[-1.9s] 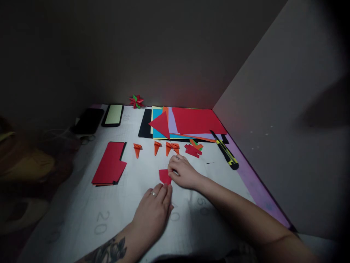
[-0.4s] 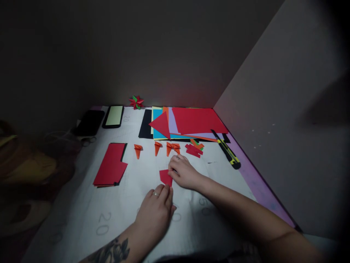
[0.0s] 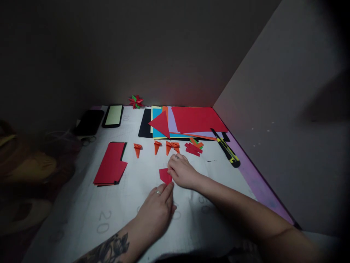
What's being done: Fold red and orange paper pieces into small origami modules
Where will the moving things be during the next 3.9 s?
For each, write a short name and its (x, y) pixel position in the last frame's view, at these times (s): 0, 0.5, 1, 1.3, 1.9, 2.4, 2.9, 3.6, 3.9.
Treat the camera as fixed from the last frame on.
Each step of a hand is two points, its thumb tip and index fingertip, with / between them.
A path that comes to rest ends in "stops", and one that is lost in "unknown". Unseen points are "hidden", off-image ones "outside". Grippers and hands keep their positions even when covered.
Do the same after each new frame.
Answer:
left hand: (172, 204)/(175, 190) (173, 208)/(173, 199) (178, 216)/(174, 201) (178, 218)/(173, 200) (159, 204)/(164, 199) (158, 188)/(168, 182) (157, 183)/(162, 184) (156, 189)/(165, 186) (157, 190)/(168, 186)
right hand: (169, 170)/(170, 172) (169, 170)/(170, 171) (171, 165)/(176, 161) (178, 174)/(169, 174) (180, 185)/(169, 183) (179, 183)/(168, 181) (172, 181)/(166, 178) (174, 181)/(171, 184) (174, 181)/(171, 184)

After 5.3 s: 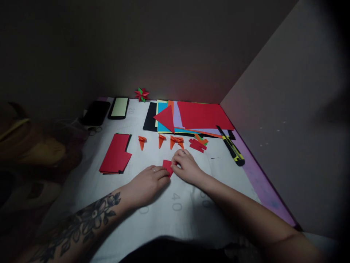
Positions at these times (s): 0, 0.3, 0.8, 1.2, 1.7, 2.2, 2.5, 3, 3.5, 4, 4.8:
left hand: (164, 184)/(172, 180) (164, 184)/(170, 181) (165, 187)/(169, 184) (165, 187)/(169, 184) (165, 188)/(171, 184) (165, 187)/(172, 184) (165, 188)/(171, 184) (164, 187)/(170, 184) (169, 198)/(172, 195) (166, 196)/(169, 194) (164, 182)/(163, 178)
right hand: (173, 165)/(174, 167) (173, 165)/(174, 167) (173, 165)/(174, 167) (174, 165)/(174, 167) (174, 165)/(174, 167) (173, 165)/(174, 167) (174, 165)/(174, 167) (174, 165)/(174, 165) (174, 165)/(174, 165) (174, 164)/(174, 163) (181, 173)/(168, 170)

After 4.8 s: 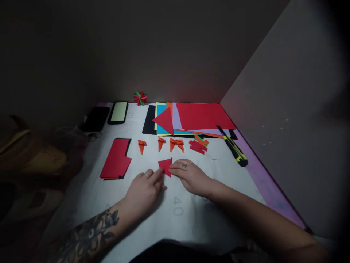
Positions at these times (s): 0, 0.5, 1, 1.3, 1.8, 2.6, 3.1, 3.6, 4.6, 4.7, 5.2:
left hand: (164, 186)/(163, 182) (163, 176)/(168, 177) (163, 171)/(164, 174) (165, 168)/(164, 171) (165, 167)/(163, 170) (164, 165)/(161, 168) (158, 162)/(158, 160) (156, 160)/(154, 158) (162, 164)/(159, 168) (164, 164)/(160, 168) (169, 164)/(167, 161)
right hand: (181, 176)/(168, 173) (181, 177)/(167, 175) (180, 179)/(167, 180) (181, 179)/(168, 181) (180, 179)/(166, 180) (178, 181)/(167, 183) (180, 188)/(175, 189) (177, 191)/(175, 188) (179, 180)/(177, 179) (179, 170)/(177, 166) (174, 167)/(175, 171)

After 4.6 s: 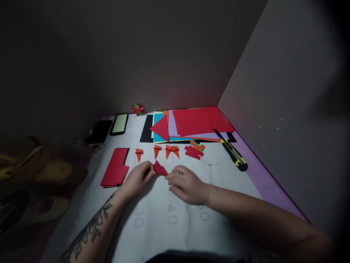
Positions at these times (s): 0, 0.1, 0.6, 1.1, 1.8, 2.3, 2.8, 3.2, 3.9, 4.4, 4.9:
small red folded paper piece: (160, 169) (162, 169) (160, 170) (162, 175) (158, 204) (159, 213) (160, 207) (160, 205) (162, 203) (162, 212) (166, 206)
left hand: (156, 172)/(153, 175) (157, 171)/(154, 175) (162, 171)/(160, 168) (166, 177)/(166, 179) (156, 204)/(159, 200) (158, 216)/(161, 215) (159, 208)/(164, 201) (160, 206)/(166, 211) (162, 206)/(164, 208) (161, 205)/(162, 215) (163, 207)/(167, 208)
right hand: (171, 187)/(170, 186) (171, 177)/(170, 173) (168, 174)/(169, 178) (168, 176)/(169, 181) (168, 196)/(165, 194) (172, 208)/(165, 209) (172, 204)/(170, 207) (171, 203)/(168, 206) (169, 203)/(170, 198) (171, 207)/(167, 209) (171, 201)/(173, 199)

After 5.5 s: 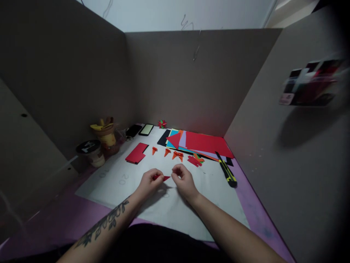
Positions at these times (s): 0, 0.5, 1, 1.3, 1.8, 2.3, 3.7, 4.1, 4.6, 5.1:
small red folded paper piece: (164, 178) (164, 179) (162, 179) (164, 178) (169, 169) (168, 175) (171, 174) (171, 174) (169, 175) (173, 174)
left hand: (163, 177)/(164, 180) (165, 178)/(165, 182) (163, 177)/(163, 181) (163, 177)/(164, 180) (161, 174)/(161, 170) (162, 177)/(164, 177) (162, 177)/(164, 178) (164, 175)/(161, 174) (165, 175)/(164, 177) (165, 176)/(165, 179)
right hand: (174, 173)/(174, 172) (170, 177)/(168, 180) (168, 176)/(166, 180) (168, 177)/(166, 179) (168, 174)/(168, 173) stops

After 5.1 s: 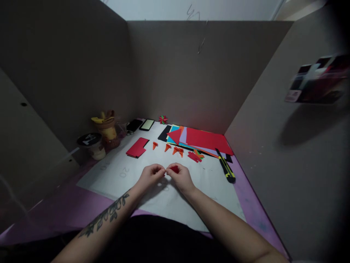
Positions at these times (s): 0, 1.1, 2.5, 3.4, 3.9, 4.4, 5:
small red folded paper piece: (173, 169) (170, 165) (171, 163) (165, 168) (162, 168) (164, 174) (163, 167)
left hand: (165, 171)/(165, 174) (162, 168)/(161, 172) (164, 170)/(164, 174) (162, 169)/(161, 170) (162, 169)/(161, 166) (166, 172)/(165, 168) (162, 167)/(160, 166)
right hand: (167, 170)/(168, 171) (168, 167)/(174, 158) (167, 166)/(170, 168) (168, 169)/(169, 168) (170, 169)/(169, 166) (168, 169)/(170, 166) (169, 171)/(166, 169)

